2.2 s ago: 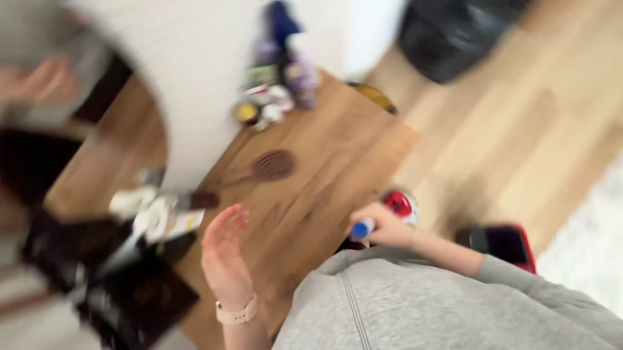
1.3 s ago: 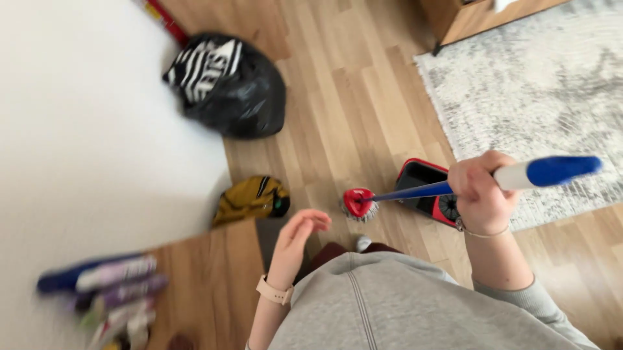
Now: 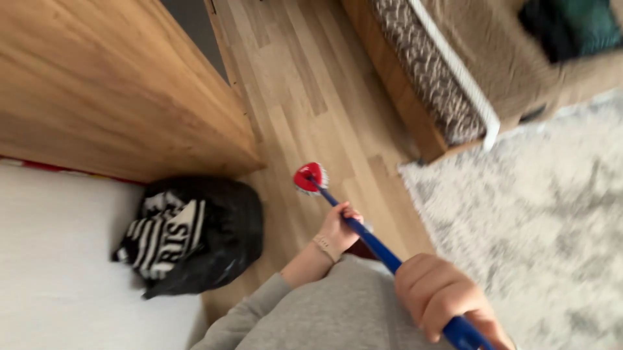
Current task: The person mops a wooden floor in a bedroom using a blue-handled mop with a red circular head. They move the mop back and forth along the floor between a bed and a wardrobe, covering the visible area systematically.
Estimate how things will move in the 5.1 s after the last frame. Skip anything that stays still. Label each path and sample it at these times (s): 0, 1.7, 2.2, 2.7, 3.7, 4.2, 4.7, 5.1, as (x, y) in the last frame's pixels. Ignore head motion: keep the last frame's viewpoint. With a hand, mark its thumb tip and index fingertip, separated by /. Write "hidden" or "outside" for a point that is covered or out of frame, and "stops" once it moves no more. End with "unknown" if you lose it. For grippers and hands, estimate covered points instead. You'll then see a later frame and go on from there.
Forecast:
blue-handled mop with red head: (334, 202) (331, 50) (319, 53) (260, 43) (343, 40) (262, 74) (310, 52) (360, 36)
left hand: (351, 203)/(343, 210) (357, 72)/(354, 74) (351, 73)/(337, 76) (289, 77)/(276, 79) (359, 67)/(350, 65) (290, 96)/(278, 103) (335, 89)/(321, 87) (373, 78)/(362, 72)

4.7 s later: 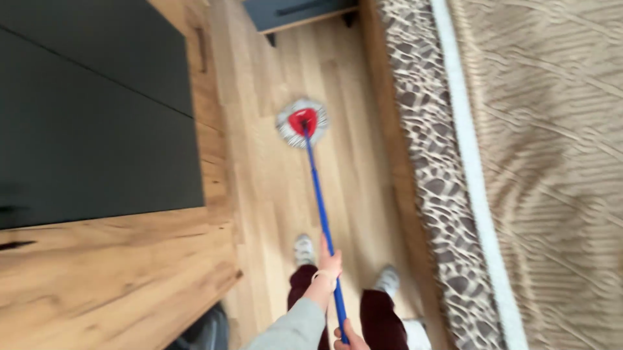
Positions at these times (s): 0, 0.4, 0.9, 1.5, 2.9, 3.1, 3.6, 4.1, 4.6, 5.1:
blue-handled mop with red head: (316, 180) (386, 186) (265, 167) (299, 149) (264, 196) (303, 197) (360, 198) (288, 198) (287, 224) (292, 215)
left hand: (336, 251)/(321, 233) (388, 265)/(376, 241) (295, 234)/(280, 222) (329, 224)/(311, 210) (293, 260)/(278, 250) (323, 269)/(309, 254) (360, 272)/(349, 249) (313, 268)/(298, 251) (331, 296)/(338, 283) (311, 248)/(309, 216)

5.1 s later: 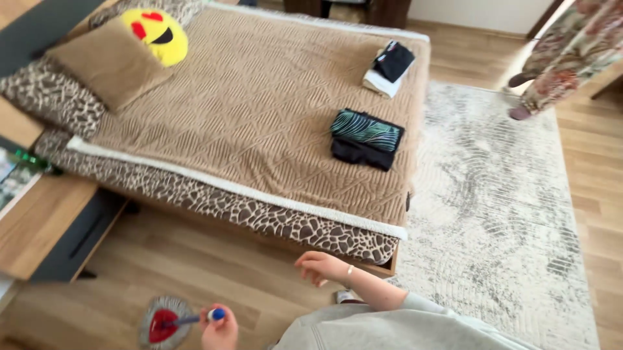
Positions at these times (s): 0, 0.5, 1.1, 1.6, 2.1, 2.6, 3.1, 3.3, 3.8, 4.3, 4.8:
blue-handled mop with red head: (185, 321) (170, 330) outside outside outside outside stops
left hand: (221, 320)/(199, 308) (195, 318)/(185, 321) outside outside outside outside outside outside outside stops
right hand: (302, 264)/(295, 268) (319, 251)/(313, 254) (309, 263)/(305, 267) (304, 273)/(302, 278) (298, 281)/(297, 285) (284, 316)/(281, 319) outside outside (272, 335)/(269, 341) stops

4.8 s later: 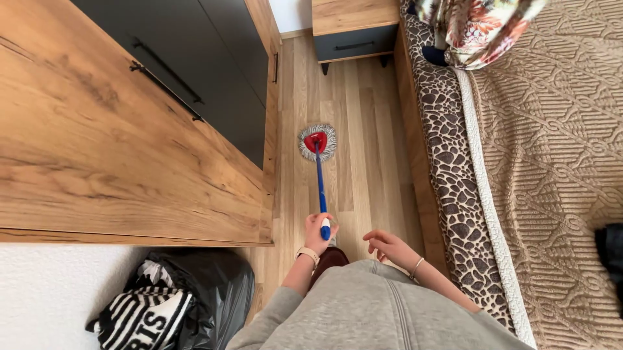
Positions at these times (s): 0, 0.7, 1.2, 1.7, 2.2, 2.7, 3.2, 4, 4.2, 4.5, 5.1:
blue-handled mop with red head: (319, 173) (319, 173) (318, 173) (319, 174) (321, 174) (329, 164) (312, 154) (363, 173) (379, 181) (370, 183) (300, 163)
left hand: (341, 229)/(332, 218) (339, 226)/(330, 216) (339, 227)/(330, 216) (341, 226)/(332, 216) (343, 226)/(334, 215) (348, 226)/(350, 201) (325, 201)/(321, 199) (367, 219)/(359, 210) (382, 229)/(375, 220) (376, 235)/(367, 223) (318, 204)/(311, 201)
right hand: (372, 241)/(365, 241) (372, 238)/(366, 237) (374, 237)/(367, 237) (375, 239)/(368, 238) (369, 243)/(363, 238) (362, 234)/(361, 235) (331, 247)/(324, 254) (373, 275)/(359, 275) (385, 291)/(372, 288) (375, 294)/(366, 305) (328, 242)/(326, 256)

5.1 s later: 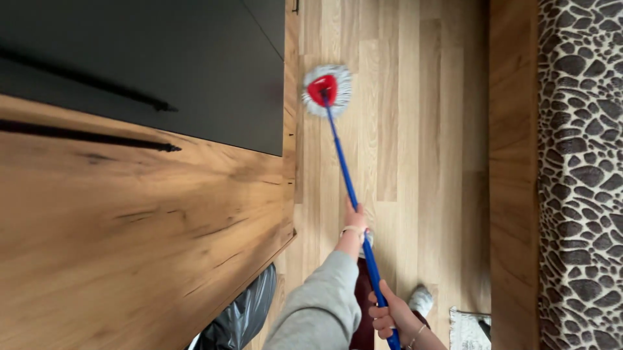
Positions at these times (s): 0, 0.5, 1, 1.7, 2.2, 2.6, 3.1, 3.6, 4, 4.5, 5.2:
blue-handled mop with red head: (339, 150) (368, 188) (486, 202) (390, 171) (346, 188) (451, 199) (482, 214) (345, 184) (337, 200) (471, 231) (427, 215)
left hand: (359, 203)/(347, 195) (389, 251)/(373, 239) (487, 274)/(469, 254) (402, 244)/(391, 230) (366, 251)/(355, 241) (448, 269)/(431, 252) (454, 288)/(445, 266) (354, 245)/(344, 231) (350, 267)/(336, 253) (455, 306)/(441, 284) (421, 298)/(409, 277)
right hand: (380, 279)/(377, 301) (421, 339)/outside outside (407, 310)/(407, 331) (388, 319)/(386, 339) outside outside (356, 317)/(358, 335) (359, 345)/outside outside outside

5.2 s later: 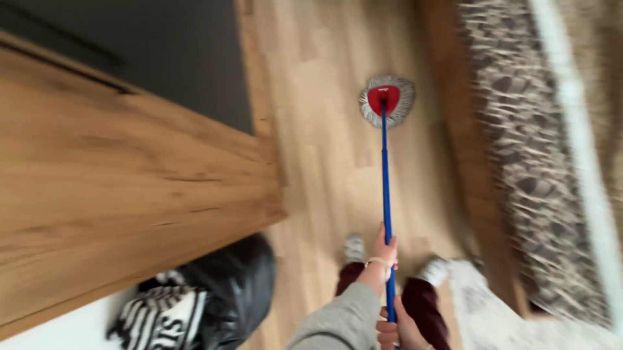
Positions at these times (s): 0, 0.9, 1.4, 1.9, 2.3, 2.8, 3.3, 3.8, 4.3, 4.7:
blue-handled mop with red head: (385, 160) (352, 180) (442, 191) (385, 186) (314, 178) (340, 181) (456, 216) (383, 186) (310, 191) (374, 202)
left hand: (394, 237)/(383, 223) (377, 253)/(362, 241) (448, 277)/(431, 257) (402, 267)/(389, 249) (346, 245)/(334, 234) (375, 242)/(358, 231) (465, 299)/(444, 273) (401, 256)/(386, 238) (345, 248)/(329, 237) (404, 275)/(384, 258)
right hand: (395, 296)/(389, 317) (396, 317)/(391, 339) outside (415, 331)/outside (366, 302)/(363, 326) (400, 305)/(396, 324) outside (402, 324)/(401, 346) (360, 305)/(364, 327) (427, 343)/outside

